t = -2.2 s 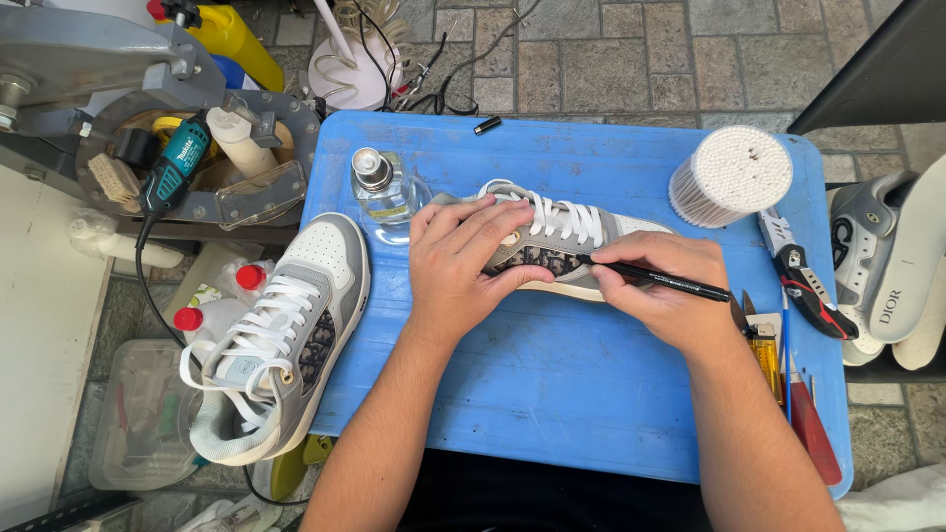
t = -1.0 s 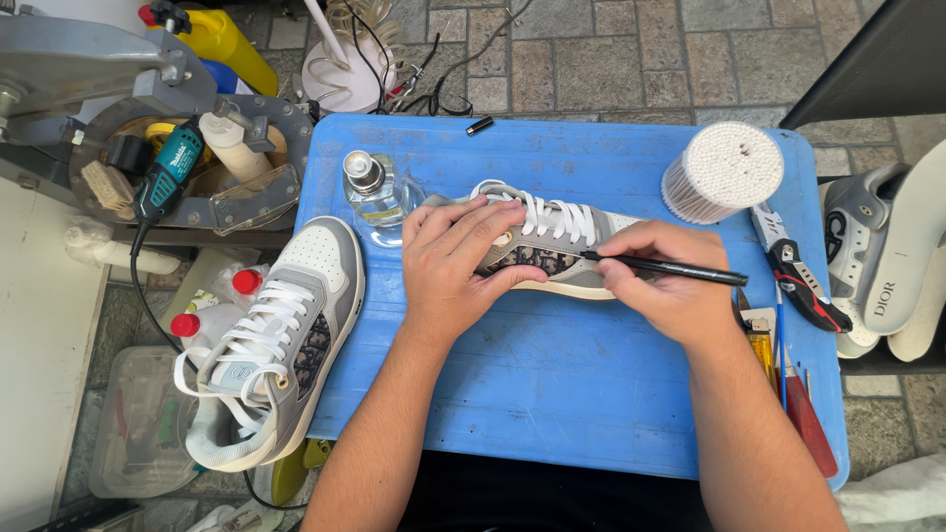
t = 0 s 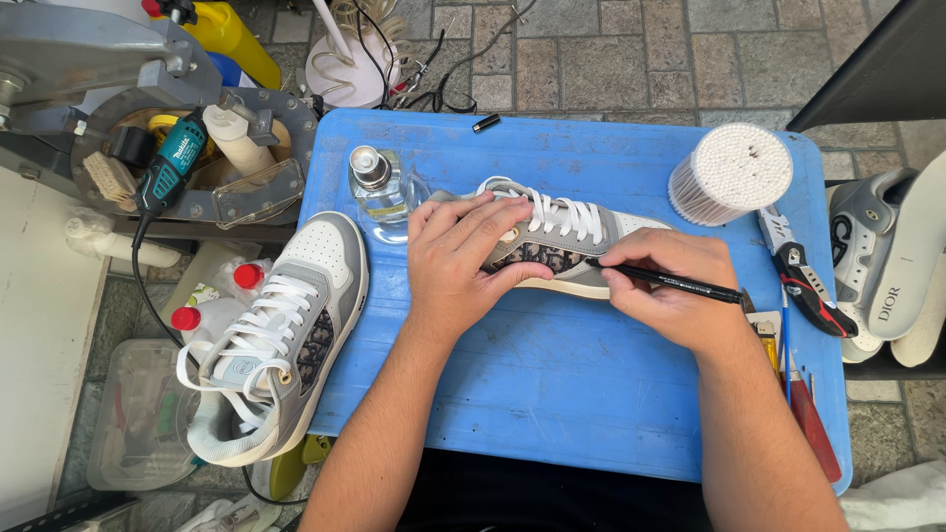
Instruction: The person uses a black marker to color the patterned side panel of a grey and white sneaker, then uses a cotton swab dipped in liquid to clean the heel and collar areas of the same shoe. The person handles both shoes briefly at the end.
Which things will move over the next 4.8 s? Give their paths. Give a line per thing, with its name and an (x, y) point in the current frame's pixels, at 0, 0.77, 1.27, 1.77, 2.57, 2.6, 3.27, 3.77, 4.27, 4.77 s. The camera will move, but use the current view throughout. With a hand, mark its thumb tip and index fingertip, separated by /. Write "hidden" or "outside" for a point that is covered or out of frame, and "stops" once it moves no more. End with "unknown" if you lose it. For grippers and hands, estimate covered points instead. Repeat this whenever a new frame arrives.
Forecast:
black marker: (665, 279) (666, 276) (669, 271) (662, 270) (668, 264) (667, 263) (664, 265) (667, 259) (666, 269) (642, 274)
right hand: (605, 275)/(613, 258) (608, 272)/(614, 257) (609, 268)/(611, 250) (605, 261)/(609, 248) (608, 261)/(610, 247) (609, 259)/(611, 245) (607, 263)/(609, 249) (606, 259)/(609, 248) (604, 263)/(603, 245) (582, 270)/(579, 251)

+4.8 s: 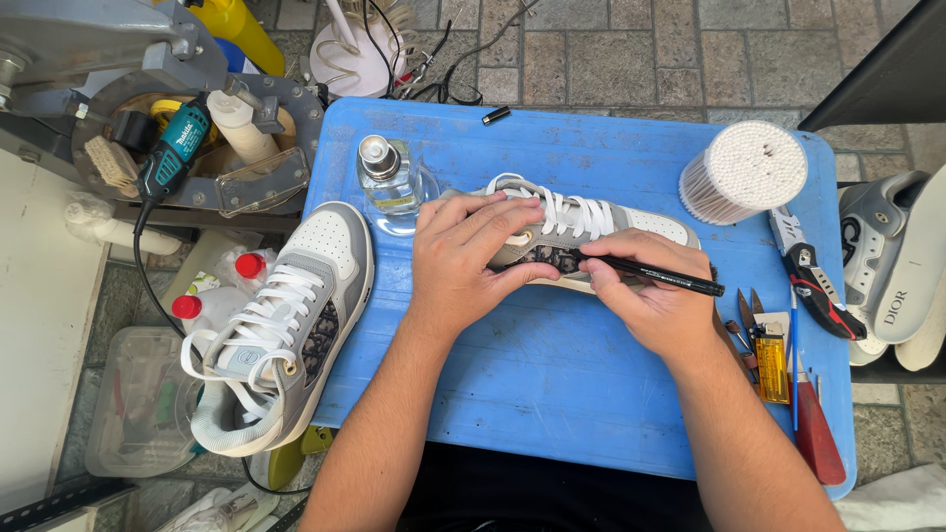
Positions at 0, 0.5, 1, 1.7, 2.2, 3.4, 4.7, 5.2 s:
black marker: (652, 272) (646, 276) (648, 271) (721, 250) (664, 266) stops
left hand: (557, 276)/(534, 212) (556, 277)/(532, 213) (547, 258)/(534, 205) (530, 237)/(524, 200) (528, 234)/(517, 198) stops
right hand: (591, 267)/(588, 247) (590, 265)/(587, 247) (591, 263)/(588, 245) (663, 237)/(661, 225) (608, 260)/(611, 241) (605, 259)/(606, 242) (605, 264)/(607, 248) (604, 263)/(608, 251)

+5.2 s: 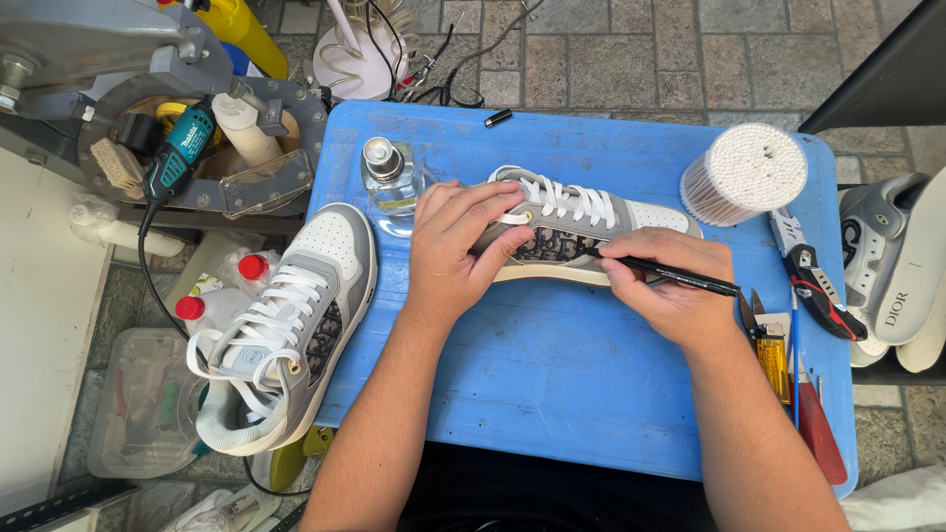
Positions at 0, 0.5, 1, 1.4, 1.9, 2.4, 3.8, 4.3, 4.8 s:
left hand: (531, 236)/(517, 197) (533, 236)/(522, 193) (530, 227)/(520, 195) (527, 220)/(520, 187) (518, 213)/(516, 186) (517, 212)/(515, 184) (506, 188)/(509, 169) (520, 229)/(518, 194) (518, 226)/(518, 192)
right hand: (606, 262)/(609, 250) (623, 260)/(618, 248) (624, 264)/(629, 246) (619, 263)/(622, 245) (619, 263)/(621, 247) (618, 264)/(620, 249) (612, 267)/(627, 253) (612, 274)/(618, 256) (615, 263)/(611, 244)

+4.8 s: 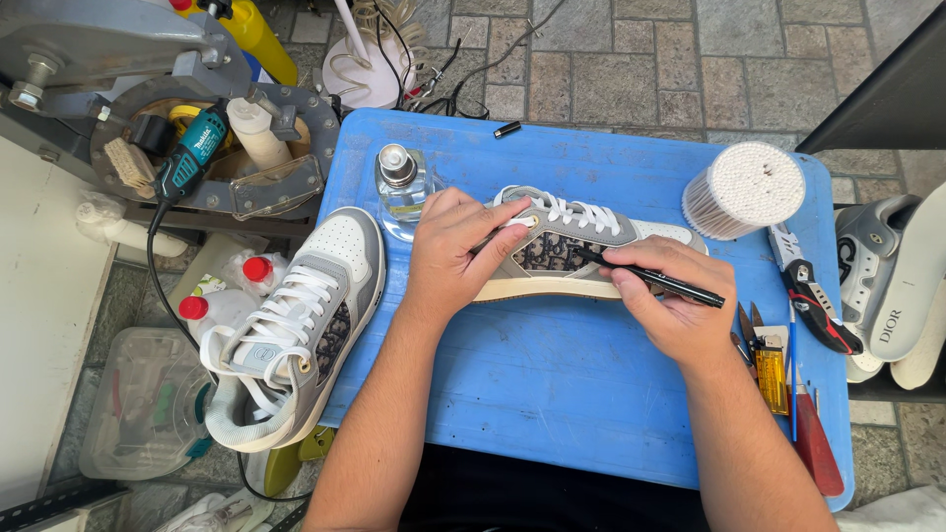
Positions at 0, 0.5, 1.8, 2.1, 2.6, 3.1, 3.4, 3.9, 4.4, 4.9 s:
grey and white sneaker: (560, 245) (560, 245) (561, 251) (561, 251) (560, 251) (560, 252) (562, 253) (572, 270) (570, 280) (573, 288)
black marker: (649, 276) (651, 281) (642, 282) (641, 282) (639, 280) (660, 282) (707, 254) (714, 225) (735, 226) (743, 234)
left hand: (524, 235)/(525, 202) (525, 234)/(523, 200) (519, 224)/(519, 194) (520, 223)/(520, 193) (520, 225)/(520, 194) (512, 220)/(518, 195) (491, 214)/(512, 200) (508, 278)/(509, 265) (515, 301)/(511, 277) (505, 277)/(479, 227)
right hand: (617, 274)/(614, 255) (615, 277)/(611, 261) (609, 276)/(607, 260) (608, 277)/(606, 260) (607, 275)/(607, 257) (623, 275)/(622, 259) (684, 248)/(677, 224) (678, 234)/(695, 204) (713, 229)/(707, 209) (721, 234)/(711, 223)

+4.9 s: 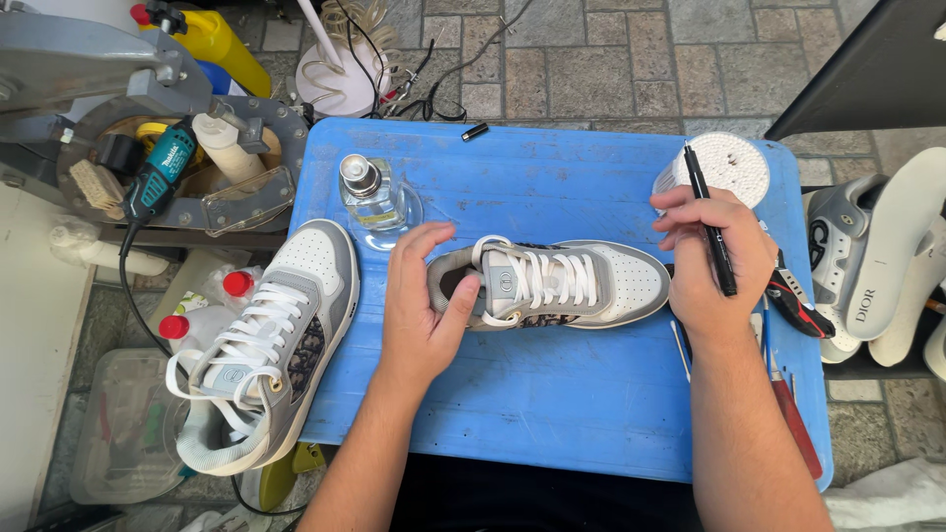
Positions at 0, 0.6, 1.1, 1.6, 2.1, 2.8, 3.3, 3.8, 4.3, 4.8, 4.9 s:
grey and white sneaker: (544, 285) (542, 287) (520, 270) (538, 281) (544, 276) (535, 265) (537, 265) (539, 260) (536, 242) stops
black marker: (709, 220) (667, 229) (675, 210) (667, 206) (661, 208) (640, 213) (643, 213) (662, 206) (670, 203) (676, 204) (690, 198)
left hand: (476, 279)/(446, 230) (498, 188)/(501, 158) (561, 294)/(502, 181) (529, 309)/(566, 191) (540, 287)/(562, 202) (533, 279)/(544, 194) (530, 325)/(546, 192) (538, 338)/(561, 194) (540, 305)/(558, 183) (558, 292)/(524, 167) (554, 282)/(508, 165)
right hand: (689, 221)/(677, 211) (641, 243)/(633, 227) (642, 221)/(652, 195) (634, 224)/(645, 198) (631, 215)/(638, 201) (604, 238)/(615, 207) (606, 234)/(620, 204) (621, 223)/(639, 200) (628, 221)/(649, 192) (636, 220)/(659, 194) (643, 217)/(673, 193)

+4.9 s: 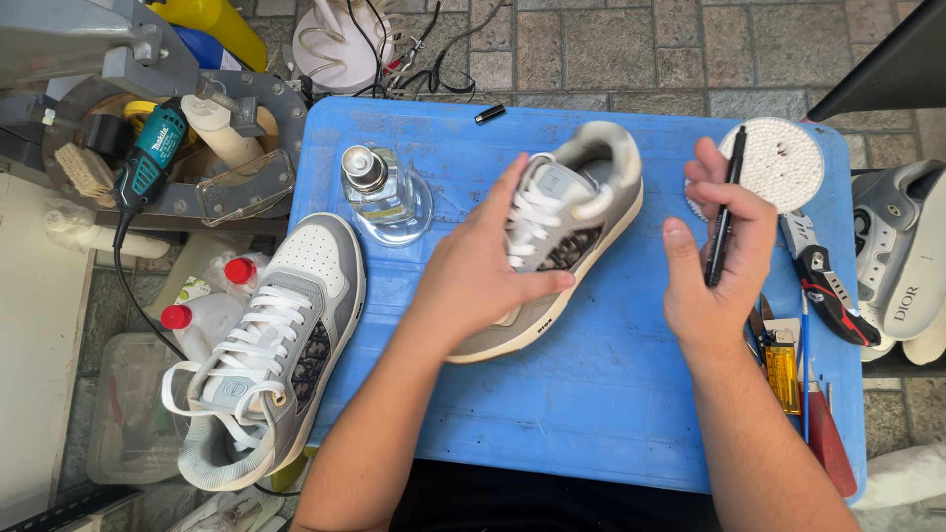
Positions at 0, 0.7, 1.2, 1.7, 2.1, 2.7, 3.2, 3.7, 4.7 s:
grey and white sneaker: (547, 244) (565, 251) (567, 258) (566, 264) (561, 271) (592, 239) (551, 240) (545, 250) (529, 249)
black marker: (726, 204) (752, 207) (755, 211) (742, 219) (741, 218) (780, 264) (733, 292) (702, 243) (445, 338)
left hand: (568, 291)/(521, 159) (553, 281)/(541, 170) (550, 314)/(540, 165) (531, 320)/(543, 179) (529, 333)/(547, 184) (537, 269)/(560, 196) (591, 345)/(573, 290) (584, 365)/(569, 316) (445, 322)/(466, 314)
right hand: (670, 222)/(706, 198) (678, 228)/(735, 202) (691, 237)/(741, 207) (673, 257)/(729, 218) (671, 266)/(729, 222) (640, 298)/(756, 269) (644, 344)/(718, 289) (690, 303)/(725, 280) (594, 322)/(594, 306)

